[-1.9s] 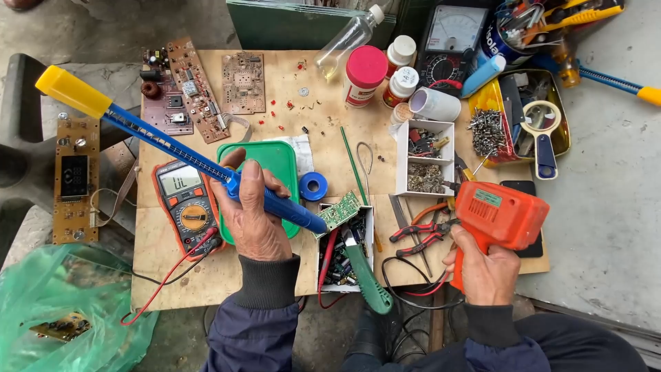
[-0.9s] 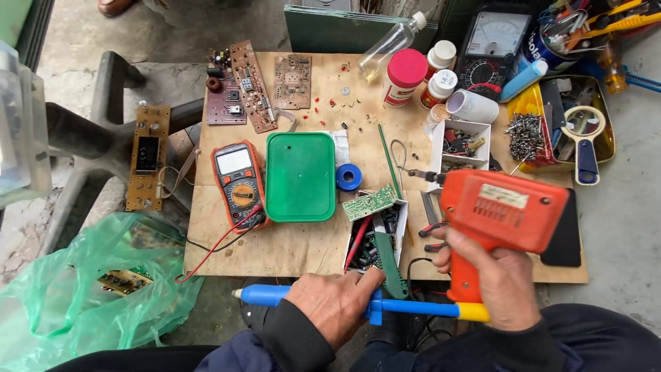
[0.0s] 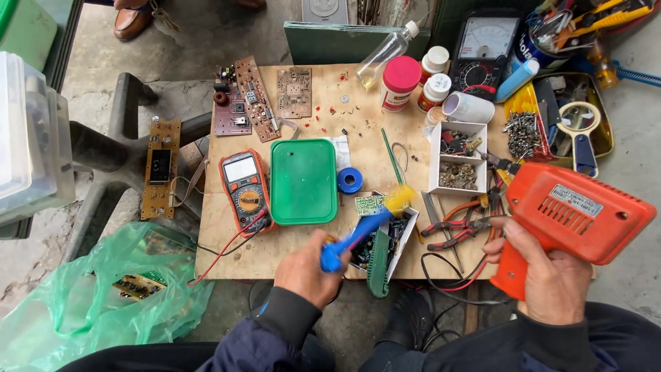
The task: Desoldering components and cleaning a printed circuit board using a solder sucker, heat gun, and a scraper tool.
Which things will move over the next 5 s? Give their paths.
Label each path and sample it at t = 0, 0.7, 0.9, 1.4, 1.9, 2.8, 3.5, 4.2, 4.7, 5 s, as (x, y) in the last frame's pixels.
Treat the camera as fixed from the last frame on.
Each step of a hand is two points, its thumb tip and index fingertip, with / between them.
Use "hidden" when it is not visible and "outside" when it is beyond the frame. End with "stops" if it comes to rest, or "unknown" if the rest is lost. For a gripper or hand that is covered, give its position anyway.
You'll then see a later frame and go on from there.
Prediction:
blue solder sucker with yellow cap: (339, 248) (324, 217) (290, 178) (286, 159) (293, 165) (293, 165) (288, 162) (279, 160) (260, 146) (364, 205)
orange soldering gun: (568, 217) (457, 229) (446, 231) (445, 237) (441, 235) (441, 234) (441, 233) (440, 233) (460, 225) (513, 217)
left hand: (349, 256)/(333, 248) (348, 213)/(333, 215) (315, 161)/(307, 162) (316, 142)/(312, 143) (326, 144)/(317, 152) (326, 144)/(317, 151) (319, 142)/(309, 147) (306, 137)/(302, 152) (300, 127)/(290, 137) (342, 228)/(355, 180)
right hand: (511, 222)/(509, 220) (433, 253)/(433, 253) (423, 254)/(425, 255) (422, 259)/(426, 243) (418, 257)/(424, 242) (417, 255)/(421, 249) (418, 256)/(421, 248) (417, 255)/(420, 260) (427, 240)/(429, 231) (469, 225)/(474, 214)

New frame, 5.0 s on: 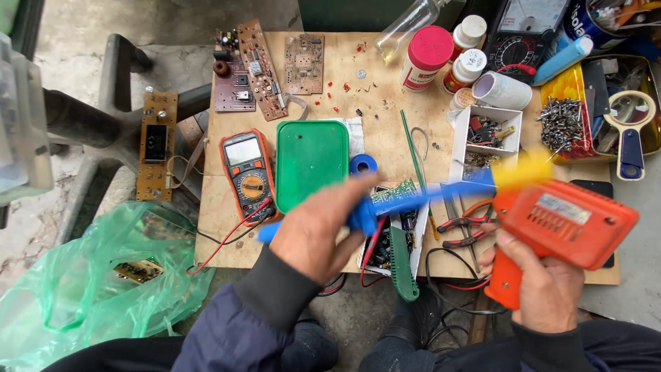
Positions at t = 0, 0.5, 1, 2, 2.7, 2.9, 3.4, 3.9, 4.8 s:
blue solder sucker with yellow cap: (387, 209) (398, 308) (421, 317) (356, 228) (250, 152) (264, 163) (288, 168) (297, 170) (303, 171)
orange soldering gun: (556, 227) (506, 233) (486, 241) (565, 196) (507, 245) (475, 248) (463, 244) stops
left hand: (359, 231)/(379, 180) (390, 318)/(408, 280) (418, 309)/(428, 287) (369, 233)/(354, 238) (293, 134)/(288, 130) (310, 140)/(299, 139) (334, 149)/(319, 152) (341, 150)/(327, 155) (345, 153)/(330, 156)
right hand: (502, 233)/(508, 219) (462, 248)/(452, 241) (443, 256)/(432, 247) (520, 210)/(513, 218) (468, 264)/(464, 268) (446, 270)/(450, 239) (436, 266)/(436, 264) stops

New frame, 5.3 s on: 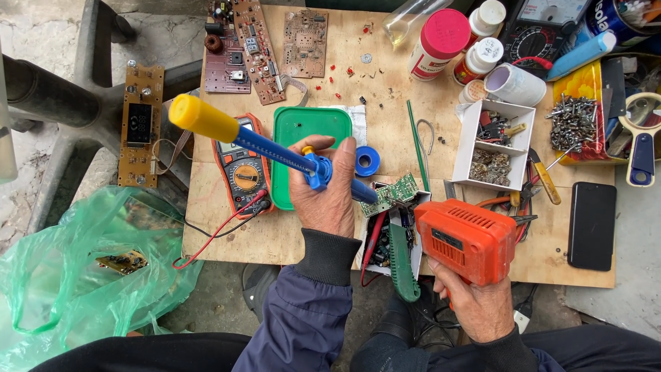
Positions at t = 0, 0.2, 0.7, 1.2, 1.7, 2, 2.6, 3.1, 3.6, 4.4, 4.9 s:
blue solder sucker with yellow cap: (297, 162) (295, 156) (294, 151) (293, 137) (292, 123) (215, 136) (291, 142) (287, 151) stops
orange soldering gun: (465, 241) (465, 240) (466, 240) (466, 240) (468, 239) (526, 240) (533, 139) (521, 135) stops
small green circuit board: (389, 195) (389, 195) (389, 195) (389, 195) (389, 195) (389, 195) (389, 195) (393, 190) (379, 176) (272, 237) outside
left hand: (347, 143)/(330, 145) (344, 136)/(327, 137) (346, 131)/(328, 132) (340, 119)/(326, 123) (336, 105)/(325, 127) (268, 112)/(246, 112) (292, 164)/(273, 116) (383, 219)/(371, 182) (384, 196)/(364, 181) (260, 257)/(263, 248) outside
right hand: (436, 262)/(433, 264) (436, 262)/(433, 259) (436, 261)/(434, 258) (437, 261)/(433, 264) (439, 261)/(433, 266) (479, 250)/(476, 246) (509, 145)/(506, 160) (536, 154)/(549, 159) (551, 246)/(536, 245) outside (552, 178)/(543, 149)

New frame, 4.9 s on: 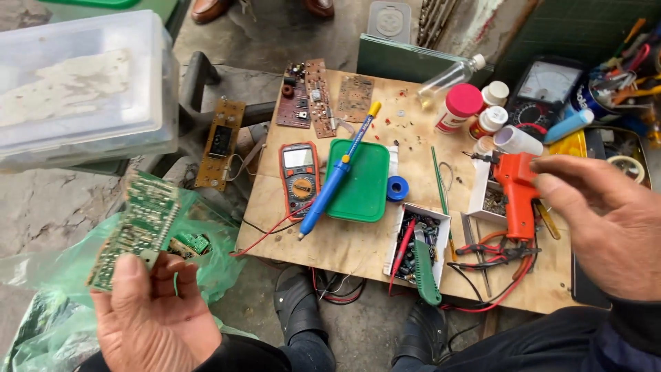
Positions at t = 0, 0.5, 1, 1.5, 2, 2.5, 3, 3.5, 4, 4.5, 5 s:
small green circuit board: (134, 231) (257, 247) (312, 258) (335, 260) (363, 246) (363, 244) (361, 248) (361, 251) (356, 256) stops
green utility knife: (424, 269) (424, 269) (433, 267) (425, 305) (422, 304) (406, 304) (403, 307) (400, 308) (402, 307) (403, 310) (400, 312)
left hand: (129, 261)/(124, 271) (245, 248)/(257, 232) (288, 253)/(316, 231) (318, 260)/(342, 241) (356, 260)/(359, 238) (354, 258)/(355, 246) (352, 261)/(352, 251) (352, 263)/(354, 245) (352, 259)/(351, 250) stops
right hand: (541, 178)/(535, 162) (467, 219)/(464, 219) (423, 263)/(439, 241) (417, 280)/(411, 234) (411, 270)/(400, 235) (394, 274)/(376, 250) (391, 275)/(374, 252) (388, 281)/(370, 257) (391, 277)/(376, 250) (390, 277)/(374, 252) (386, 278)/(370, 254)

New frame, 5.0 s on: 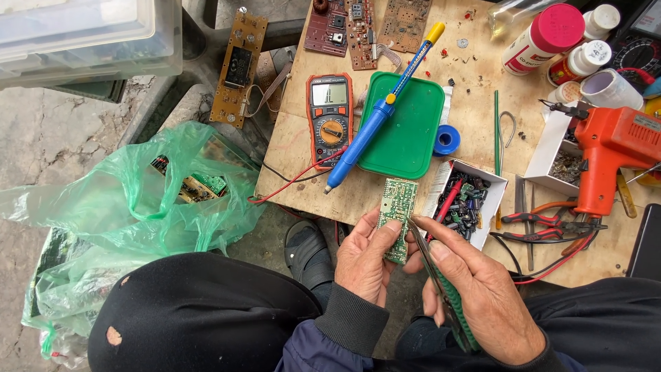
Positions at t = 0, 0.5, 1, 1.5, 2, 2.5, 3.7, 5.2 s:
green utility knife: (447, 289) (445, 291) (446, 293) (443, 294) (440, 295) (439, 296) (432, 296) (449, 277)
right hand: (434, 249)/(413, 217) (439, 243)/(412, 219) (440, 248)/(418, 215) (434, 249)/(412, 214) (430, 249)/(411, 216) (432, 251)/(414, 216) (425, 256)/(404, 237) (422, 275)/(414, 230)

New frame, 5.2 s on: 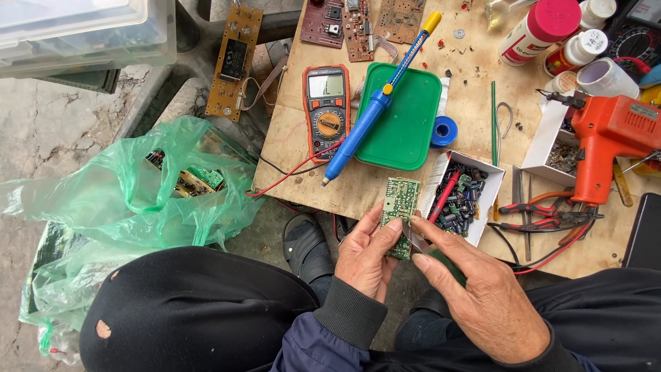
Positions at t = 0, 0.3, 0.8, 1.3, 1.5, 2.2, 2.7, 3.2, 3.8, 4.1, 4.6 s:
green utility knife: (446, 265) (447, 264) (447, 264) (438, 264) (438, 266) (442, 275) (442, 276) (443, 277) (445, 277) (442, 277) (436, 270)

